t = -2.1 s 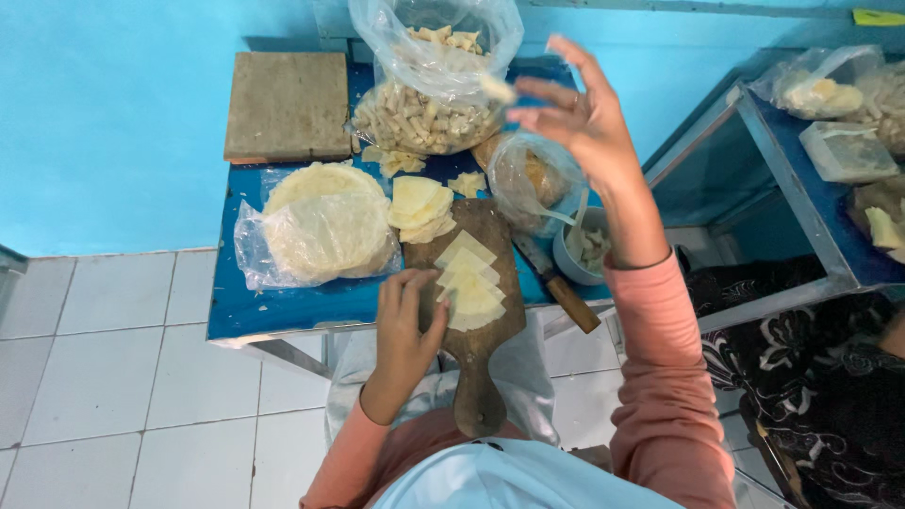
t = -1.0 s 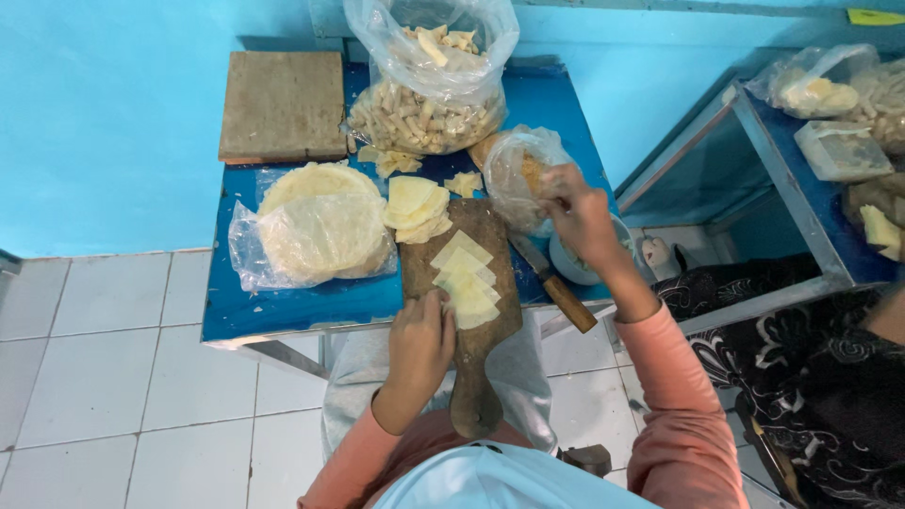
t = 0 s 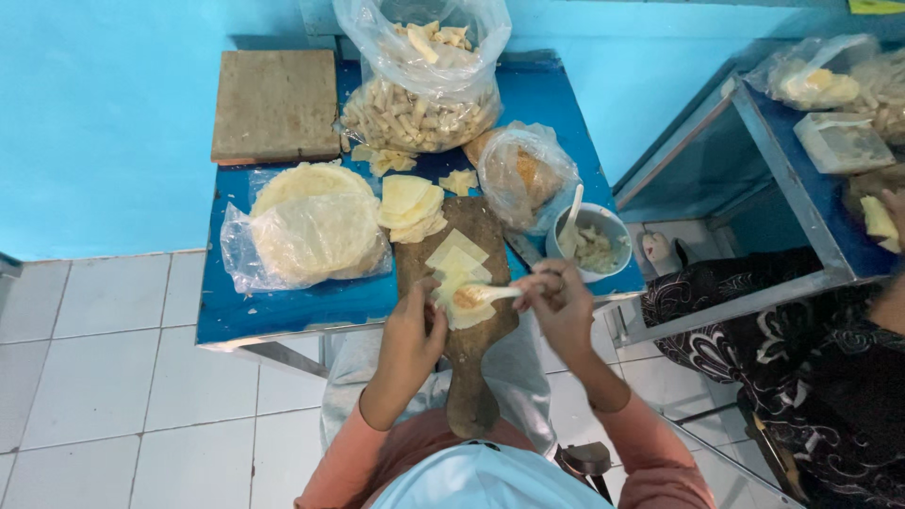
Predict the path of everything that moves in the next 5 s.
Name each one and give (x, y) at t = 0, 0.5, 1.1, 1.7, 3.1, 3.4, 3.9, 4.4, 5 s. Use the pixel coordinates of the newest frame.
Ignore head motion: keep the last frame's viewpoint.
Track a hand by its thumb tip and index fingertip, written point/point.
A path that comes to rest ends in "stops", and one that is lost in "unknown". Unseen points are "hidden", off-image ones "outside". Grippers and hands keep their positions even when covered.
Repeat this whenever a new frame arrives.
white plastic spoon: (489, 294) (480, 313) (545, 204) stops
thin wedge-shaped pastry wrapper: (465, 298) (465, 296) (467, 297) (467, 295) (460, 294) (461, 291) (460, 282) (461, 275) (461, 264)
left hand: (442, 310)/(436, 284) (442, 305)/(434, 282) (453, 316)/(456, 306) (460, 321)/(458, 308) (453, 316)/(454, 308) (449, 310)/(453, 303) (452, 297)/(452, 290) (452, 281)/(449, 265) (452, 272)/(432, 245)
right hand: (527, 285)/(539, 268) (513, 342)/(502, 329) (499, 277)/(513, 257) (478, 312)/(490, 281) (471, 313)/(472, 285) (468, 307)/(469, 276) (466, 302)/(464, 277) (473, 289)/(470, 272) (468, 272)/(463, 225)

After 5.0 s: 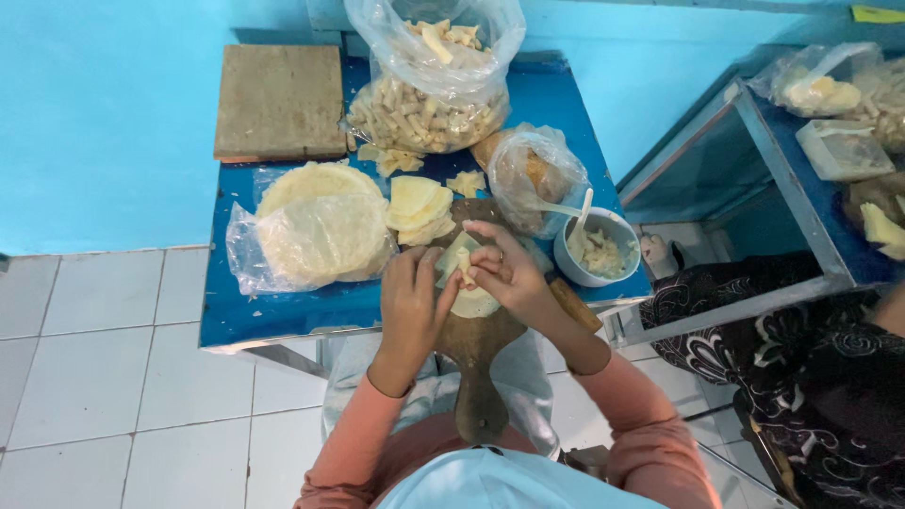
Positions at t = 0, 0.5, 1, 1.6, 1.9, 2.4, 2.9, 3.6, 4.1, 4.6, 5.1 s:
white plastic spoon: (557, 208) (557, 208) (552, 194) (547, 179) (549, 174) (554, 166) (559, 157) (568, 183) (565, 190) (594, 197) (492, 291)
thin wedge-shaped pastry wrapper: (465, 266) (453, 6) hidden hidden hidden hidden hidden hidden hidden hidden hidden
left hand: (457, 275)/(438, 247) (429, 276)/(406, 252) (434, 287)/(417, 264) (455, 304)/(441, 276) (454, 304)/(440, 278) (452, 308)/(438, 281) (453, 308)/(439, 281) (451, 310)/(435, 285) (450, 311)/(442, 303) (449, 299)/(441, 273) (441, 299)/(440, 279)
right hand: (472, 274)/(468, 227) (476, 38)/outside outside (562, 182)/(556, 162) (542, 186)/(541, 154) (544, 205)/(549, 168) (566, 155)/(574, 135) (589, 172)/(604, 157) (577, 183)/(590, 168) (630, 195)/(647, 181) (536, 288)/(547, 280)

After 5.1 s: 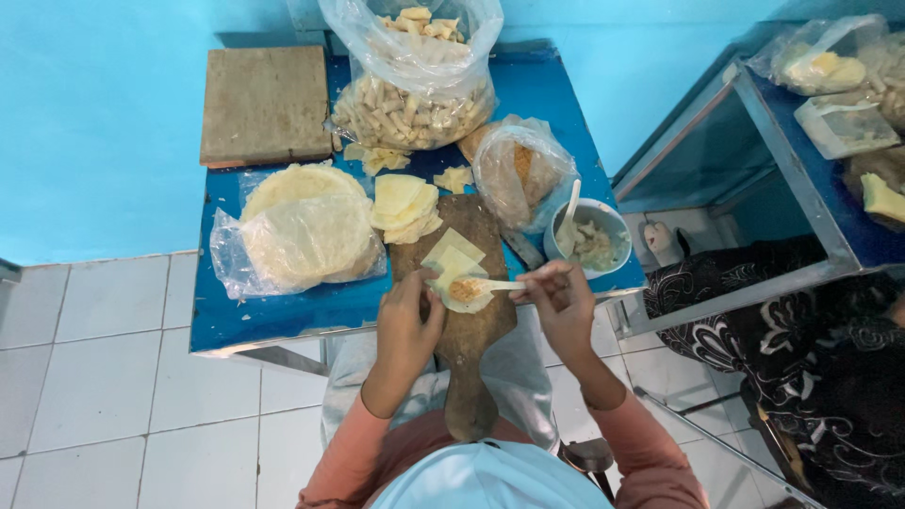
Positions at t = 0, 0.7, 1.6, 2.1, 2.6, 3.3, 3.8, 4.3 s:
white plastic spoon: (488, 286) (481, 287) (526, 210) stops
left hand: (436, 296)/(434, 276) (438, 299)/(439, 290) (447, 309)/(454, 290) (452, 310)/(457, 298) (453, 308)/(456, 293) (453, 310)/(456, 300) (453, 302)/(454, 294) (450, 292)/(453, 282)
right hand: (533, 282)/(543, 273) (532, 293)/(539, 288) (495, 294)/(503, 262) (483, 297)/(490, 263) (465, 310)/(475, 281) (471, 314)/(472, 273) (467, 304)/(464, 269) (469, 288)/(456, 250)

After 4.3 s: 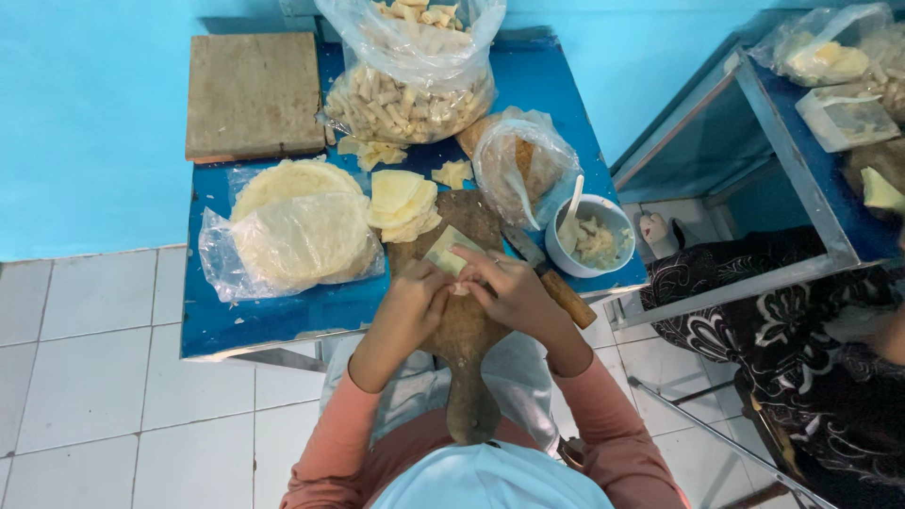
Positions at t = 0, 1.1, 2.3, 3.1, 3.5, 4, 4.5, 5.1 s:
white plastic spoon: (525, 205) (525, 205) hidden hidden (551, 181) (522, 234) (487, 260) (488, 260)
left hand: (449, 290)/(451, 279) (456, 271)/(444, 237) (444, 279)/(430, 254) (447, 287)/(430, 268) (446, 280)/(439, 273) (437, 271)/(434, 260) (441, 283)/(459, 257) (443, 287)/(462, 263)
right hand: (468, 285)/(454, 247) (471, 260)/(472, 226) (525, 199)/(534, 169) (531, 195)/(538, 164) (563, 172)/(585, 157) (562, 227)/(583, 217) (512, 256)/(532, 248) (516, 253)/(534, 246)

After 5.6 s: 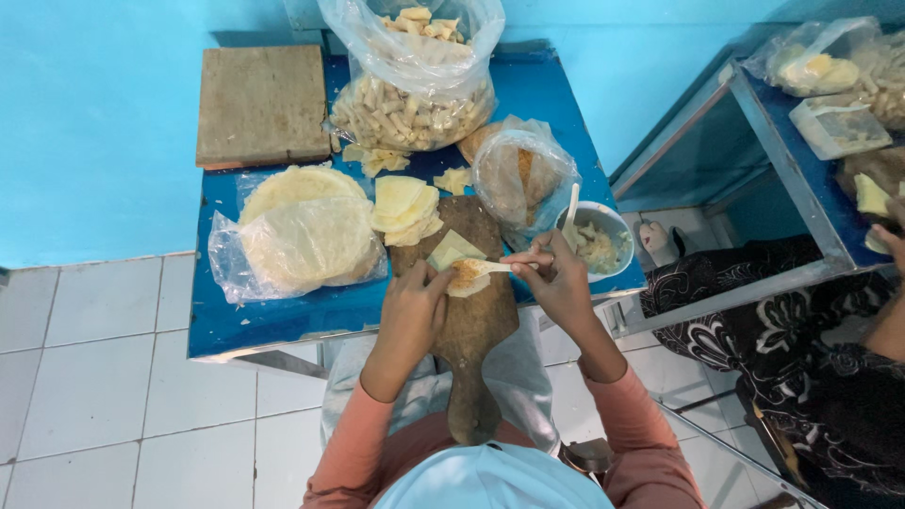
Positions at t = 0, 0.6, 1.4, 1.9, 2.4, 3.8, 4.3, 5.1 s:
white plastic spoon: (488, 267) (579, 190) (539, 206) stops
thin wedge-shaped pastry wrapper: (465, 280) (465, 277) (466, 276) (461, 268) (459, 270) (457, 267) (453, 261) (456, 255)
left hand: (441, 295)/(454, 271) (445, 281)/(447, 260) (455, 286)/(457, 278) (454, 284)/(456, 270) (459, 296)/(456, 280) (452, 285)/(451, 270) (447, 272)/(449, 262) (449, 260)/(447, 250)
right hand: (517, 262)/(534, 255) (597, 195)/(617, 186) (485, 277)/(493, 245) (464, 287)/(481, 247) (471, 289)/(476, 243) (466, 274)/(468, 242) (467, 274)/(468, 248) (464, 265)/(460, 236)

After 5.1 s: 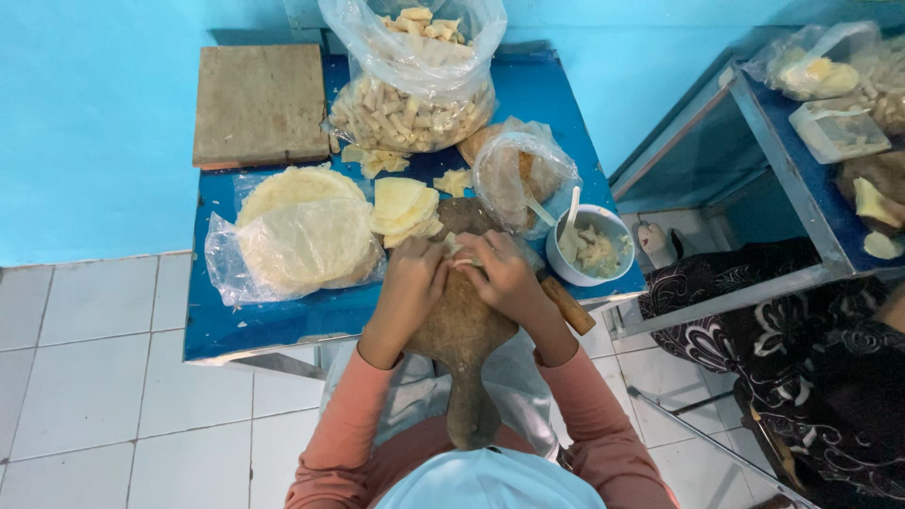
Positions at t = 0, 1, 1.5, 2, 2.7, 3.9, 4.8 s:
white plastic spoon: (539, 209) (539, 209) (539, 209) (537, 206) (535, 201) (546, 210) (470, 256)
thin wedge-shaped pastry wrapper: (455, 257) (451, 266) (475, 266) (484, 218) hidden hidden hidden
left hand: (448, 262)/(446, 252) (441, 276)/(441, 261) (442, 274)/(443, 264) (448, 282)/(444, 249) (444, 270)/(429, 261) (428, 257)/(423, 238) (434, 253)/(425, 236)
right hand: (463, 267)/(460, 238) (465, 269)/(459, 239) (480, 275)/(482, 228) (495, 214)/(480, 179) (545, 214)/(551, 192) (591, 205)/(596, 187) (507, 276)/(511, 270)

